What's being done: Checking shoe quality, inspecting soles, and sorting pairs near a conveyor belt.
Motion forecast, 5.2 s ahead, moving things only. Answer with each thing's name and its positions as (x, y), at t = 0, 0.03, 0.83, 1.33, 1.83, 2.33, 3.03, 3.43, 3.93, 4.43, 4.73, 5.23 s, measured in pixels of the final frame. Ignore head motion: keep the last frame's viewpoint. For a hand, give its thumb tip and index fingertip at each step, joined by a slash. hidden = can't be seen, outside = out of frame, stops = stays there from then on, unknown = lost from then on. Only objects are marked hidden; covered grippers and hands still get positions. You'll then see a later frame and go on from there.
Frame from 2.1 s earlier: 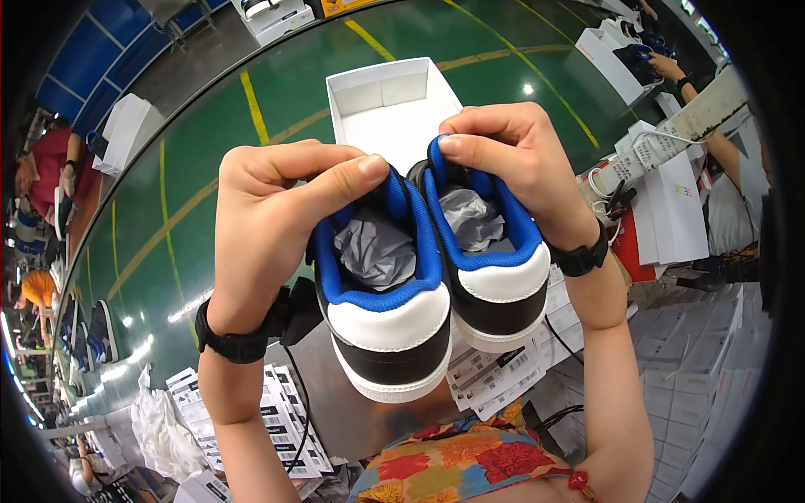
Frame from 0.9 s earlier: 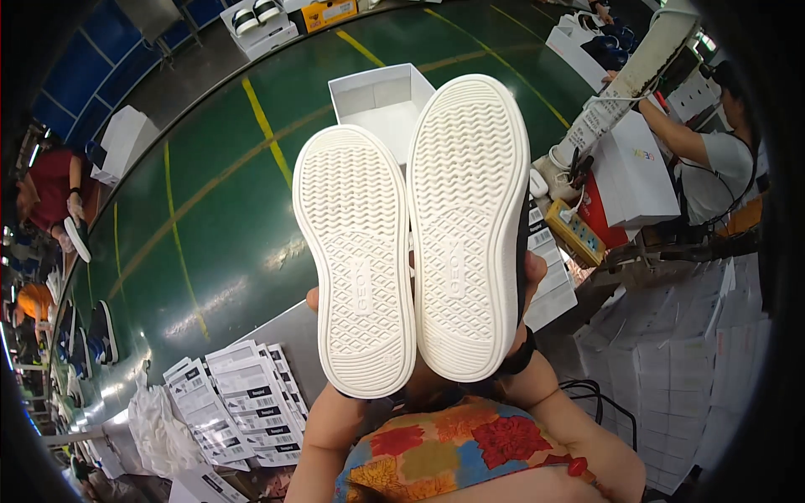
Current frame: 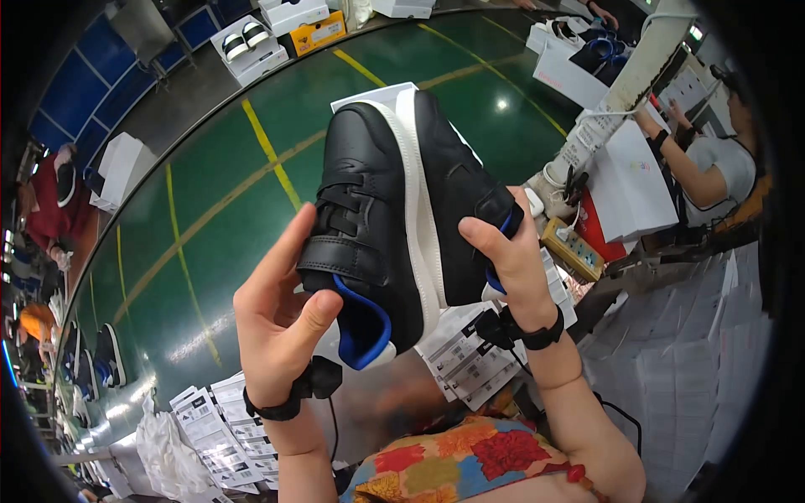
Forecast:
black sneaker with blue lining: (365, 233) (369, 237) (271, 365) (379, 291) (465, 98) (440, 131) (452, 113) (425, 84) (438, 71) stops
black sneaker with blue lining: (453, 195) (452, 198) (320, 290) (397, 234) (434, 61) (407, 115) (420, 94) (394, 71) (409, 61) stops
open white shoebox: (375, 101) (375, 101) (375, 101) (375, 101) (427, 150) (415, 140) (424, 130) (401, 104) (415, 96) stops
open white shoebox: (122, 171) (122, 171) (122, 171) (122, 171) (122, 171) (122, 171) (122, 171) (122, 171) (122, 171) (122, 171) (139, 275) (194, 241)
black sneaker with blue lining: hidden hidden hidden hidden hidden hidden hidden (111, 291) (111, 291) (111, 291) (121, 285) (174, 250)
black sneaker with blue lining: hidden hidden hidden hidden hidden hidden hidden (110, 251) (110, 251) (110, 251) (120, 245) (156, 204)
left hand: (348, 285)/(303, 202) (349, 289)/(301, 204) (235, 437)/(256, 358) (277, 360)/(324, 271) (427, 197)/(407, 180) (423, 183)/(406, 179) (426, 175)/(411, 171) (402, 162)/(391, 128) (342, 329)/(308, 269) (166, 319)/(133, 307) (163, 304)/(152, 301) (245, 258)/(235, 250)
right hand: (457, 216)/(480, 192) (456, 217)/(480, 192) (295, 350)/(324, 291) (376, 346)/(412, 250) (497, 57)/(467, 35) (449, 90)/(432, 98) (469, 158)/(467, 162) (447, 119)/(438, 124) (446, 212)/(436, 210) (486, 277)/(476, 273) (512, 306)/(503, 305) (491, 332)/(481, 331)

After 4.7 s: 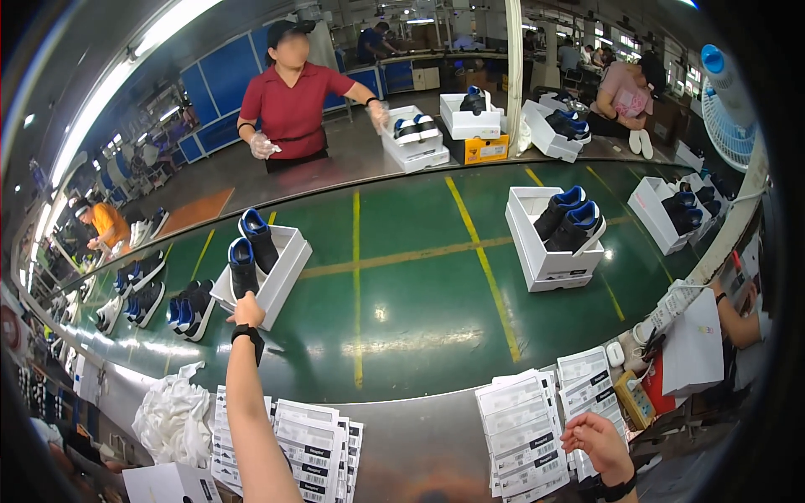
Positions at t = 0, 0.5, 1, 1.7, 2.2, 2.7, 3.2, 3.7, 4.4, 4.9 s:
open white shoebox: (267, 274) (345, 280) (487, 296) (496, 293) (500, 292) (515, 294) stops
black sneaker with blue lining: (243, 270) (329, 279) (476, 290) (484, 288) (490, 285) (492, 281) (502, 276) (512, 277) stops
black sneaker with blue lining: (259, 239) (329, 233) (468, 231) (477, 232) (481, 228) (490, 223) stops
black sneaker with blue lining: (181, 307) (181, 307) (181, 307) (181, 307) (181, 307) (181, 307) (181, 307) (197, 299) (232, 327) (406, 438)
black sneaker with blue lining: (197, 311) (197, 311) (197, 311) (197, 311) (197, 311) (197, 311) (197, 311) (218, 305) (255, 331) (451, 435)
left hand: (265, 307)/(255, 299) (376, 316)/(369, 305) (533, 351)/(532, 328) (474, 374)/(477, 363) (488, 382)/(491, 360) (480, 451)/(498, 429) (405, 371)/(406, 346) (212, 344)/(202, 327) (222, 337)/(223, 337) (403, 477)/(391, 459)
right hand: (577, 429)/(570, 427) (554, 444)/(546, 442) (566, 466)/(558, 462) (518, 335)/(516, 324) (519, 329)/(521, 325) (476, 276)/(495, 254) (513, 272)/(524, 231) (557, 354)/(552, 326) (470, 468)/(481, 422) (453, 470)/(476, 432)

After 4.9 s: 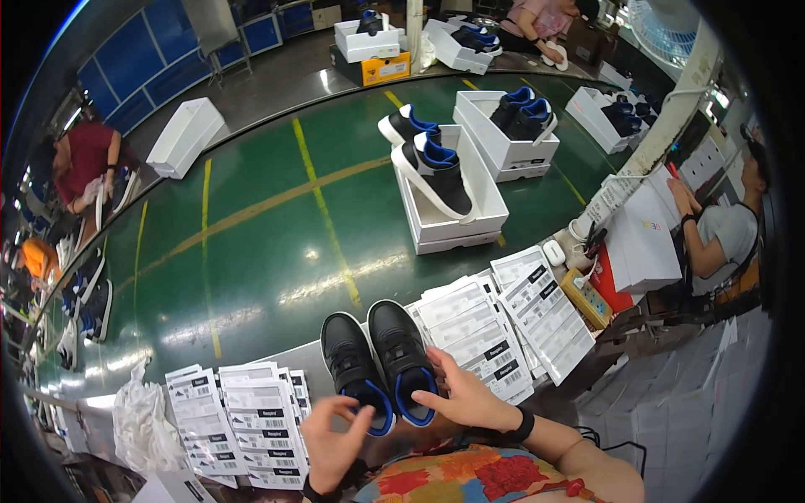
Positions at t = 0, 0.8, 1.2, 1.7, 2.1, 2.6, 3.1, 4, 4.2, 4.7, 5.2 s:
black sneaker with blue lining: (355, 371) (352, 388) (351, 385) (353, 385) (345, 394) (340, 390) (354, 395) (359, 411) (361, 411) (347, 400) (334, 374)
black sneaker with blue lining: (402, 358) (397, 371) (395, 370) (397, 369) (400, 370) (404, 361) (400, 376) (412, 391) (414, 392) (419, 379) (429, 348)
left hand: (369, 415)/(350, 398) (377, 419)/(332, 380) (370, 422)/(343, 391) (363, 419)/(358, 399) (337, 354)/(331, 349) (325, 321)/(325, 327) (317, 417)/(331, 402) (335, 433)/(321, 396) (354, 439)/(328, 396) (362, 415)/(362, 386) (364, 387)/(368, 361)
right hand: (419, 397)/(432, 351) (422, 401)/(412, 354) (419, 409)/(409, 374) (412, 398)/(408, 384) (378, 332)/(381, 327) (354, 306)/(358, 307) (437, 390)/(435, 361) (445, 403)/(433, 371) (434, 413)/(434, 368) (434, 405)/(416, 377) (430, 393)/(419, 363)

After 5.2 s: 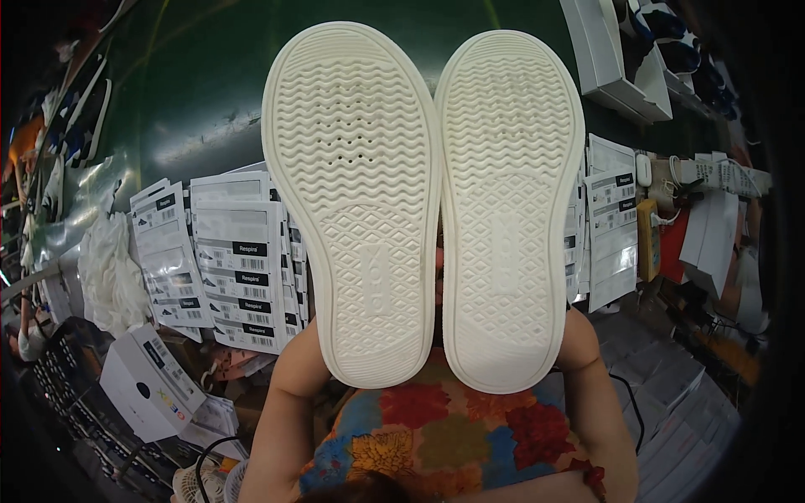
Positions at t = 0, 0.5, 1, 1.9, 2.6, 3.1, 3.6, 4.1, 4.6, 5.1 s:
black sneaker with blue lining: (355, 201) (358, 40) (432, 48) stops
black sneaker with blue lining: (509, 207) (446, 28) (457, 29) stops
barcode label: hidden hidden hidden (156, 300) (453, 26) (497, 30) (533, 42) stops
black sneaker with blue lining: hidden (88, 119) (88, 119) (88, 119) (88, 119) (88, 119) (88, 119) (88, 119) (108, 98) hidden
left hand: (408, 237)/(417, 197) (326, 56)/(306, 27) (176, 295)/(181, 256) (152, 323)/(149, 320) (414, 23)/outside (481, 19)/(440, 4) (489, 20)/outside (156, 94)/(123, 78) (116, 129)/(95, 119) (113, 119)/(125, 118)
right hand: (500, 276)/(493, 225) (475, 56)/(471, 38) (379, 173)/(364, 132) (192, 232)/(196, 229) (442, 234)/(465, 216) (428, 252)/(448, 214) (440, 257)/(458, 218) (444, 263)/(441, 197) (421, 252)/(408, 195) (410, 231)/(396, 184)

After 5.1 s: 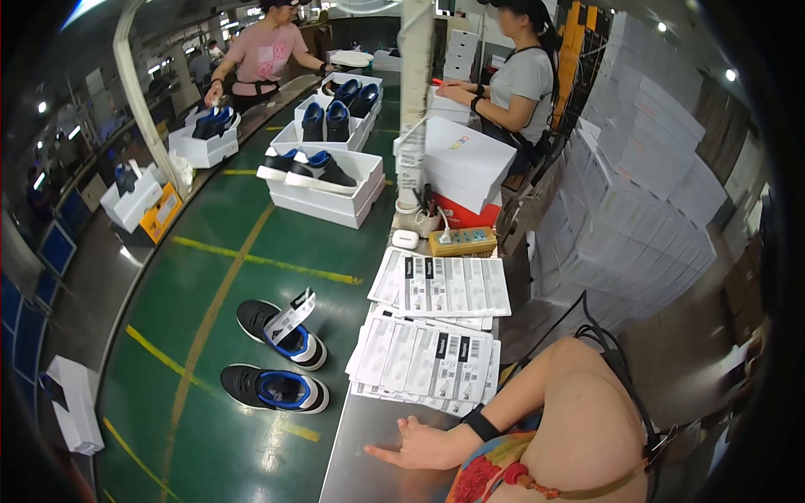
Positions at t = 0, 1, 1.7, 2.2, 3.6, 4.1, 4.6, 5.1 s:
black sneaker with blue lining: hidden hidden hidden hidden hidden hidden (353, 473) (402, 470)
black sneaker with blue lining: hidden hidden (360, 424) (395, 432) (465, 461) (465, 470) (400, 421) (408, 449)
left hand: outside outside outside outside (501, 451)/(412, 445) (477, 480)/(422, 459) (382, 489)/(341, 495) (424, 483)/(396, 477)
right hand: (405, 450)/(364, 449) (424, 498)/(395, 498) (396, 480)/(356, 445) (411, 419)/(372, 408) (494, 403)/(470, 390) (494, 401)/(487, 398) (436, 406)/(400, 393) (445, 439)/(420, 442)

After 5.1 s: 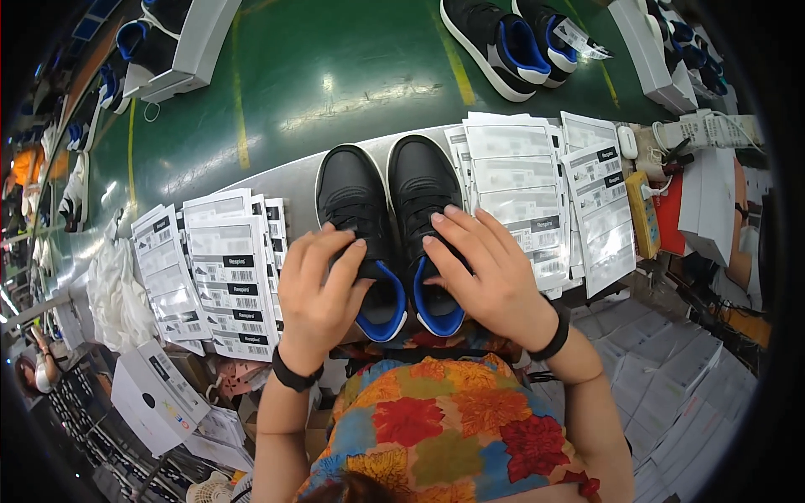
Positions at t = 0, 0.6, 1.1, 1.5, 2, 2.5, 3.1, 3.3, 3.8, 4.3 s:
black sneaker with blue lining: (360, 239) (366, 315) (359, 233) (369, 262) (343, 220) (348, 40) (367, 47) stops
black sneaker with blue lining: (428, 230) (478, 295) (428, 220) (453, 247) (490, 223) (417, 26) (428, 29) stops
left hand: (367, 274)/(365, 234) (362, 206)/(355, 207) (373, 291)/(349, 257) (347, 302)/(323, 239) (342, 229)/(360, 184) (348, 74)/(341, 55) (189, 306)/(170, 299) (191, 305)/(174, 301) (187, 310)/(187, 315) (181, 263)/(180, 271)
right hand: (443, 274)/(435, 242) (424, 181)/(431, 183) (442, 261)/(439, 231) (485, 277)/(493, 220) (531, 263)/(521, 206) (415, 59)/(436, 30) (253, 207)/(226, 173) (212, 249)/(183, 234) (215, 265)/(197, 257) (208, 213)/(210, 210)

